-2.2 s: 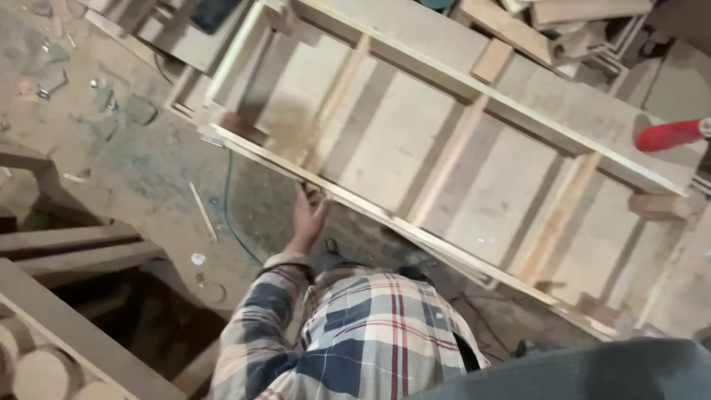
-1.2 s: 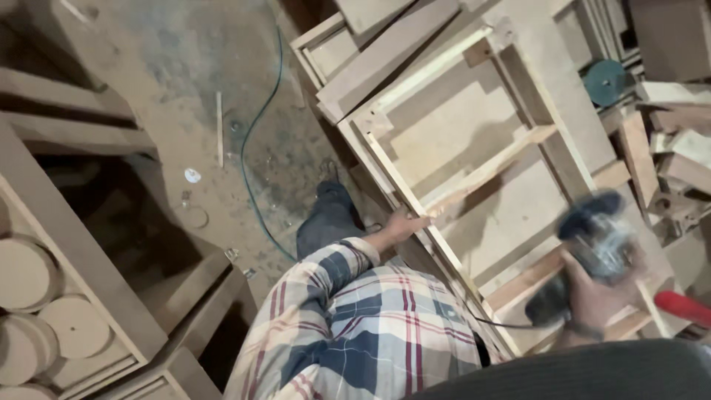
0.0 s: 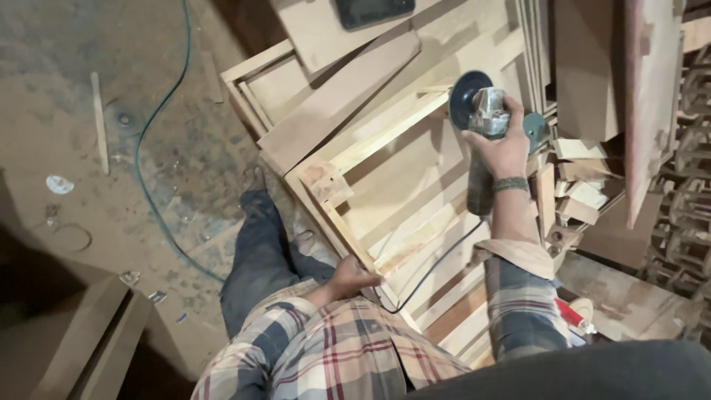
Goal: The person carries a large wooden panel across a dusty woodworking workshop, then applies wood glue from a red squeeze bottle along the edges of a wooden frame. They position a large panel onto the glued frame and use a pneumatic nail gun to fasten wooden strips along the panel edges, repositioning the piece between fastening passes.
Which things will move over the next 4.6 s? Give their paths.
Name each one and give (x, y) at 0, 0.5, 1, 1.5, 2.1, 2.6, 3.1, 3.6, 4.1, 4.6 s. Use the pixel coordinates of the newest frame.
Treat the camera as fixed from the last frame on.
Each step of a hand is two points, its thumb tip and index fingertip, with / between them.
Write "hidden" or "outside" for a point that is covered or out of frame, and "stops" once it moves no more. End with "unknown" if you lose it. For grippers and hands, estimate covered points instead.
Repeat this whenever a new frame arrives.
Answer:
wooden frame with crossbars: (458, 309) (440, 325) (441, 306) (433, 303) (463, 296) (439, 301) (443, 300) (450, 298) (451, 304) (463, 300)
angle grinder with blue sanding disc: (487, 120) (459, 126) (474, 195) (497, 271) (453, 139) (498, 270) (488, 287) (402, 378) (350, 315) (471, 213)
left hand: (383, 280)/(376, 270) (374, 287)/(368, 273) (354, 293)/(353, 274) (334, 291)/(328, 281) (322, 193)/(309, 148) (291, 181)/(282, 142) (298, 172)/(291, 142) (316, 174)/(303, 153) (318, 168)/(310, 170) (319, 170)/(321, 151)
right hand: (461, 138)/(501, 98) (447, 145)/(485, 106) (454, 208)/(493, 182) (479, 265)/(514, 260) (433, 155)/(474, 126) (481, 276)/(515, 267) (470, 293)/(502, 283) (382, 382)/(418, 376) (332, 336)/(370, 308) (446, 219)/(488, 199)

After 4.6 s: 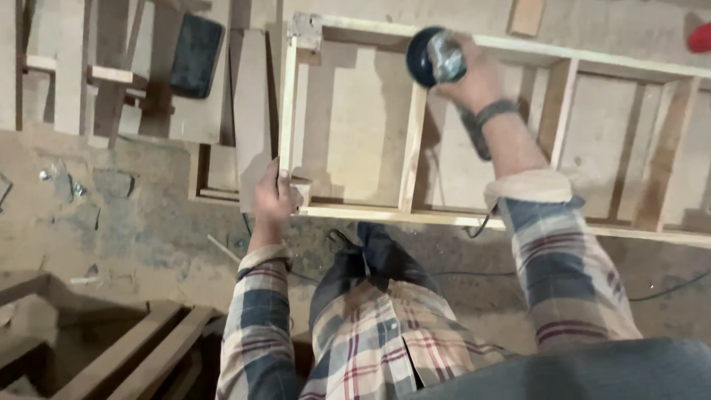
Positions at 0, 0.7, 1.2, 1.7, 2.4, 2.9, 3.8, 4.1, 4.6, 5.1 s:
wooden frame with crossbars: (558, 136) (547, 155) (553, 146) (553, 146) (553, 146) (549, 142) (574, 132) (568, 136) (598, 139) (621, 139)
angle grinder with blue sanding disc: (446, 62) (421, 234) (304, 221) (452, 241) (625, 258) (669, 228) (670, 189) (663, 244) outside outside
left hand: (286, 167)/(282, 151) (290, 160)/(287, 143) (237, 264)/(231, 250) (284, 258)/(279, 240) (326, 222)/(296, 191) (487, 206)/(469, 184) (524, 203)/(497, 200) (517, 199)/(493, 200) (553, 215)/(544, 191) (632, 232)/(603, 227)
right hand: (429, 93)/(449, 31) (418, 261)/(435, 217) (310, 254)/(309, 207) (436, 263)/(468, 227) (597, 271)/(650, 251) (651, 245)/(692, 219) (653, 212)/(692, 176) (644, 265)/(685, 236) outside outside

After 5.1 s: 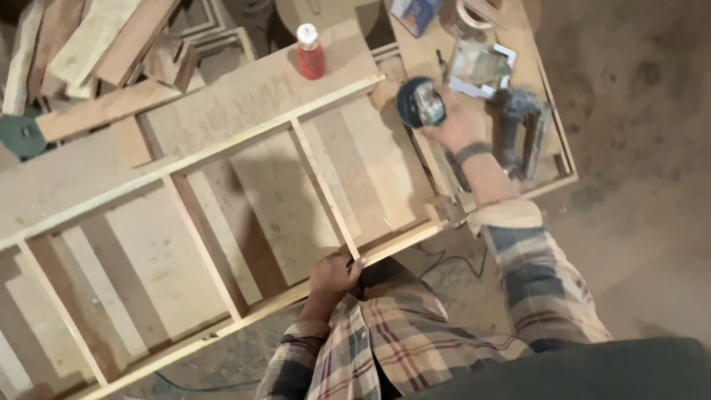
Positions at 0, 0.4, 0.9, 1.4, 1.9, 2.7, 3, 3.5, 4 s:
angle grinder with blue sanding disc: (428, 108) (433, 124) (470, 237) (447, 150) (312, 120) (389, 82) (405, 81) (445, 138) (454, 244)
left hand: (363, 259)/(351, 259) (363, 260)/(353, 262) (361, 258)/(356, 258) (295, 266)/(287, 263) (284, 272)/(278, 275) (284, 274)/(281, 278) (283, 270)/(279, 274) (284, 271)/(280, 273) (289, 269)/(285, 270)
right hand: (421, 134)/(436, 87) (431, 148)/(440, 103) (460, 261)/(483, 221) (434, 171)/(460, 129) (326, 146)/(316, 98) (388, 110)/(395, 59) (398, 106)/(411, 52) (440, 163)/(455, 117) (449, 268)/(472, 226)

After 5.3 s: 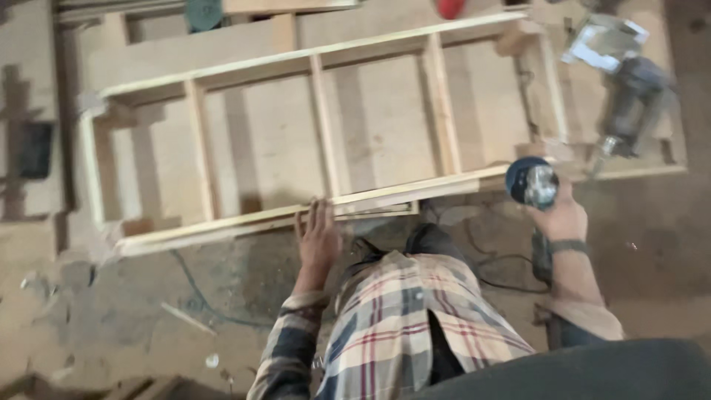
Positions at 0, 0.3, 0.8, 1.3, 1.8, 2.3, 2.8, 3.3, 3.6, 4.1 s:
wooden frame with crossbars: (324, 128) (327, 128) (317, 124) (321, 124) (322, 115) (322, 115) (322, 115) (331, 133) (332, 132) (279, 126)
angle grinder with blue sanding disc: (538, 189) (585, 186) (596, 120) (573, 105) hidden hidden hidden hidden hidden hidden
red glue squeeze bottle: (450, 7) (450, 7) (450, 7) (450, 7) outside (384, 102) (260, 173) (180, 74) (101, 110) (109, 170)
left hand: (337, 227)/(328, 200) (341, 224)/(333, 195) (354, 218)/(318, 195) (365, 214)/(324, 201) (372, 209)/(331, 195) (362, 188)/(335, 171) (259, 194)/(236, 176) (222, 208)/(194, 222) (200, 204)/(193, 210) (189, 201)/(173, 230)
right hand: (520, 209)/(558, 175) (563, 201)/(616, 173) (578, 139)/(610, 104) (557, 125)/(593, 92) outside (359, 93)/(361, 70) (255, 177)/(249, 150) (167, 102)/(143, 65) (102, 157)/(71, 107) (99, 195)/(84, 164)

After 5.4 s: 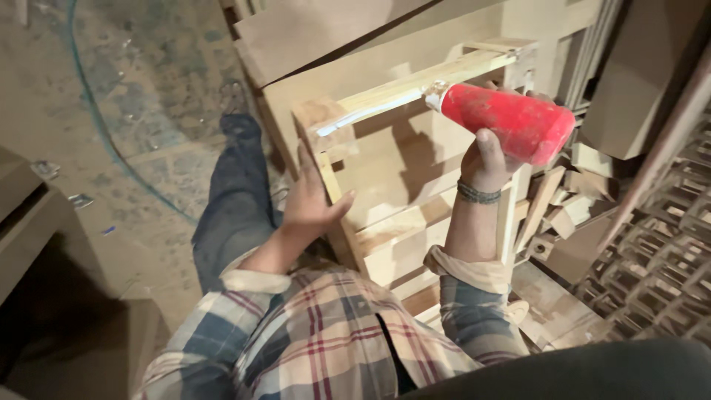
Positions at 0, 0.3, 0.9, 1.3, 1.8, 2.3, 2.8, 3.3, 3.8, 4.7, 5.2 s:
wooden frame with crossbars: (420, 261) (427, 282) (426, 293) (421, 303) (427, 294) (422, 277) (417, 271) (430, 280) (423, 274) stops
red glue squeeze bottle: (503, 119) (551, 102) (575, 121) (548, 181) (524, 236) (505, 276) (492, 307) (485, 333) (479, 357) (460, 385) (430, 397)
left hand: (352, 196)/(296, 140) (347, 197)/(295, 139) (335, 194)/(308, 153) (315, 185)/(302, 174) (302, 165)/(285, 138) (282, 135)/(269, 128) (303, 169)/(270, 141) (354, 227)/(349, 194) (334, 216)/(343, 192) (321, 205)/(332, 183) (326, 204)/(335, 178)
right hand: (482, 131)/(540, 95) (536, 110)/(583, 90) (566, 117)/(602, 113) (540, 177)/(574, 180) (521, 231)/(544, 236) (503, 271)/(519, 278) (492, 304)/(502, 311) (488, 331)/(494, 338) (486, 355)/(487, 367) (471, 383)/(467, 393) (439, 395)/outside

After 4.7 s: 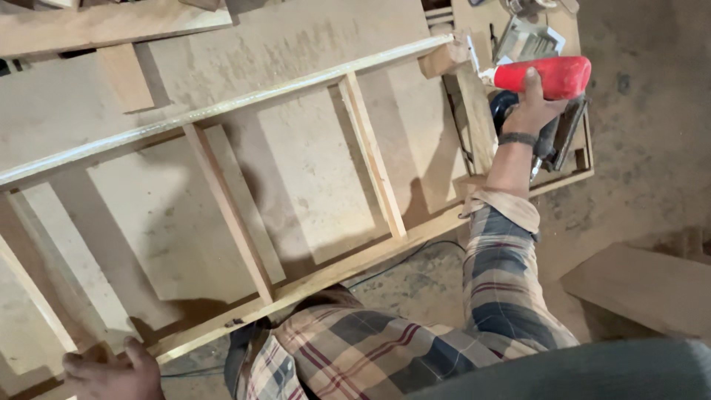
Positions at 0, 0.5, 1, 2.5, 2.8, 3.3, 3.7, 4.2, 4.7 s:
wooden frame with crossbars: (229, 213) (231, 213) (225, 211) (207, 244) stops
red glue squeeze bottle: (540, 78) (549, 137) (554, 193) outside outside (72, 343) (165, 312) (265, 282) (337, 264)
left hand: (132, 346)/(72, 363) (126, 345)/(63, 364) (122, 342)/(56, 363) outside outside outside outside outside outside
right hand: (535, 60)/(574, 54) (543, 126)/(584, 130) (548, 187)/(577, 180) outside outside (76, 359)/(67, 335) (163, 326)/(166, 307) (254, 294)/(266, 272) (324, 271)/(341, 254)

